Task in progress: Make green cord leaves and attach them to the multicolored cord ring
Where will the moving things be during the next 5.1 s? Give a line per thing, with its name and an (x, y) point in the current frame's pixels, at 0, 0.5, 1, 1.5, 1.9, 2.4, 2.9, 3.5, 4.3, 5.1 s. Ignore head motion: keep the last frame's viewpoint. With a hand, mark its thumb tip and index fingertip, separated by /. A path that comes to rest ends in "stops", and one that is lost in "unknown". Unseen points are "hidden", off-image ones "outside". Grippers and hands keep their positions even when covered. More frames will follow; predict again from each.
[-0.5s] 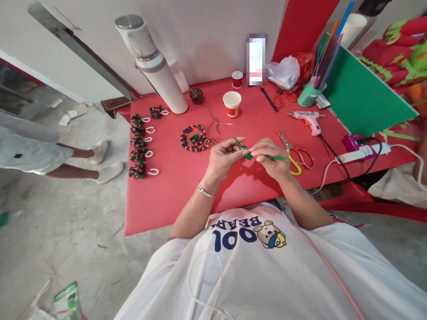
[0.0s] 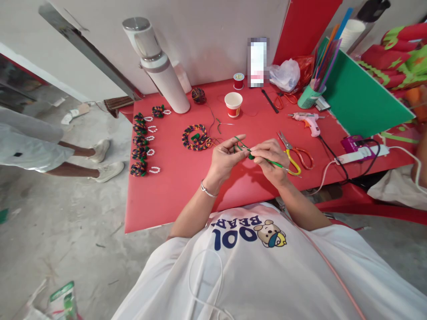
green-handled crochet hook: (274, 164) (266, 167) (269, 164) (275, 160) (281, 155) (275, 158) (276, 163) (282, 155) (281, 148) (277, 154)
left hand: (253, 152)/(246, 137) (251, 150)/(240, 130) (249, 154)/(247, 137) (244, 157)/(247, 141) (246, 160)/(250, 143) (250, 152)/(247, 136) (250, 154)/(247, 135) (249, 155)/(249, 140) (249, 157)/(254, 145) (251, 153)/(247, 140)
right hand: (253, 160)/(249, 155) (247, 158)/(245, 153) (251, 166)/(247, 157) (255, 167)/(249, 159) (260, 166)/(254, 159) (258, 160)/(252, 155) (256, 164)/(252, 158) (260, 164)/(254, 156) (270, 153)/(259, 156) (262, 156)/(255, 155)

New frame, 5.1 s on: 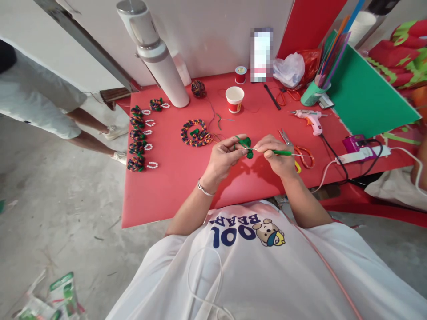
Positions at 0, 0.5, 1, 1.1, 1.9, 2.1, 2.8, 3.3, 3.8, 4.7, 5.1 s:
green-handled crochet hook: (279, 153) (283, 152) (281, 155) (279, 156) (269, 167) (265, 168) (278, 156) (282, 154) (284, 152) (275, 155) (275, 152)
green cord leaf: (250, 154) (250, 153) (250, 152) (250, 152) (248, 151) (247, 150) (246, 153) (247, 156) (243, 163) (249, 154) (246, 156)
left hand: (252, 151)/(248, 137) (249, 150)/(247, 138) (248, 149)/(245, 137) (249, 149)/(246, 137) (251, 147)/(244, 135) (252, 146)/(244, 133) (249, 152)/(246, 138) (248, 154)/(248, 140) (246, 162)/(256, 150) (251, 150)/(249, 136) (251, 152)/(248, 138)
right hand: (263, 154)/(256, 152) (264, 157)/(258, 156) (258, 159)/(254, 157) (257, 159)/(253, 157) (248, 162)/(246, 157) (246, 161)/(244, 155) (255, 163)/(251, 154) (259, 163)/(254, 157) (264, 165)/(259, 161) (257, 155)/(252, 151) (264, 154)/(256, 150)

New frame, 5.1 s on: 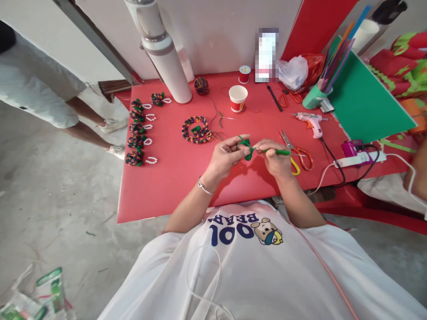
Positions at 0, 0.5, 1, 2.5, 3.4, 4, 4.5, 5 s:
green-handled crochet hook: (278, 152) (283, 150) (284, 152) (282, 155) (266, 165) (272, 158) (265, 161) (267, 159)
left hand: (253, 151)/(251, 137) (251, 149)/(249, 138) (253, 150)/(249, 135) (255, 152)/(247, 135) (253, 149)/(244, 131) (255, 149)/(245, 131) (252, 145)/(240, 127) (251, 146)/(240, 129)
right hand: (266, 153)/(258, 149) (270, 152)/(261, 153) (267, 154)/(260, 154) (265, 157)/(259, 158) (249, 161)/(246, 155) (255, 155)/(250, 152) stops

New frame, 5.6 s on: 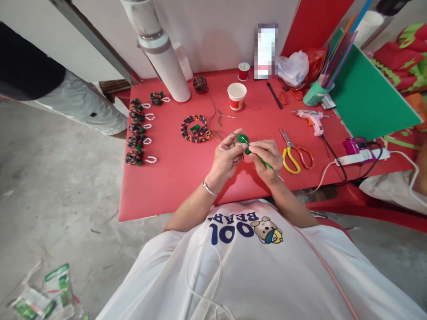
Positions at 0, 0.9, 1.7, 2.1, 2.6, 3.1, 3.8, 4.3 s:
green-handled crochet hook: (265, 163) (280, 154) (276, 152) (274, 151) (274, 150) (277, 150) (274, 148) (271, 150)
green cord leaf: (247, 150) (246, 155) (247, 157) (246, 159) (246, 158) (247, 161) (249, 156) (245, 153)
left hand: (251, 144)/(244, 129) (250, 153)/(249, 138) (251, 155)/(253, 138) (254, 157)/(253, 137) (252, 152)/(249, 130) (253, 157)/(255, 135) (253, 152)/(249, 130) (249, 148)/(245, 128)
right hand: (250, 155)/(246, 150) (261, 155)/(257, 155) (266, 150)/(258, 152) (264, 148)/(259, 150) (266, 145)/(260, 148) (267, 150)/(261, 150) (269, 145)/(262, 146) (264, 147)/(258, 146)

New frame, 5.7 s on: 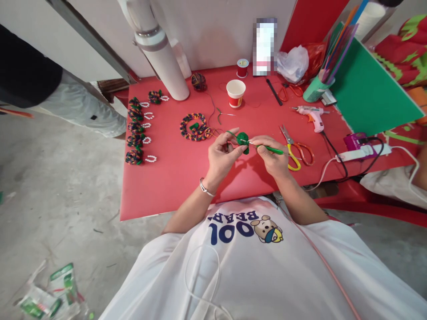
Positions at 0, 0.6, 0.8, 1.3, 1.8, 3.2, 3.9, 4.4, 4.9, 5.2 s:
green-handled crochet hook: (271, 149) (266, 154) (264, 153) (260, 155) (259, 156) (260, 162) (272, 156) (274, 158) stops
green cord leaf: (246, 149) (243, 143) (243, 142) (242, 139) (241, 139) (242, 142) (243, 148) stops
left hand: (249, 146)/(240, 130) (245, 143)/(231, 124) (244, 143)/(230, 124) (239, 142)/(229, 123) (240, 141)/(225, 120) (244, 140)/(220, 117) (246, 145)/(225, 118) stops
right hand: (257, 146)/(251, 144) (252, 147)/(247, 146) (251, 147)/(245, 144) (248, 146)/(242, 143) (247, 147)/(242, 144) (247, 153)/(243, 147) (257, 157)/(250, 154) stops

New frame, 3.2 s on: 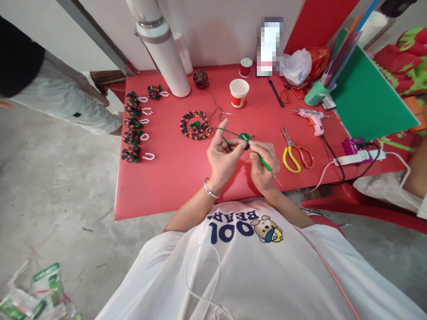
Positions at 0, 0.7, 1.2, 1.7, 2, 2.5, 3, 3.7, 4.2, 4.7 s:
green-handled crochet hook: (264, 164) (276, 158) (278, 160) (280, 158) (281, 159) (277, 165) (277, 165) (312, 165) (291, 169) (288, 169)
green cord leaf: (246, 143) (246, 149) (247, 149) (247, 149) (246, 151) (245, 153) (248, 150) (272, 159) (260, 154) (258, 152)
left hand: (248, 141)/(224, 116) (250, 146)/(229, 118) (251, 145)/(229, 117) (252, 146)/(228, 115) (251, 147)/(228, 115) (248, 150)/(227, 117) (250, 151)/(234, 118) (262, 146)/(262, 119) (262, 153)/(254, 159) (241, 139)/(247, 150)
right hand: (251, 154)/(247, 148) (261, 159)/(253, 155) (263, 160)/(255, 157) (264, 159)/(257, 156) (262, 158)/(257, 156) (257, 162)/(252, 160) (260, 161)/(254, 158) (294, 165)/(284, 160) (275, 166)/(269, 161) (273, 162)/(267, 158)

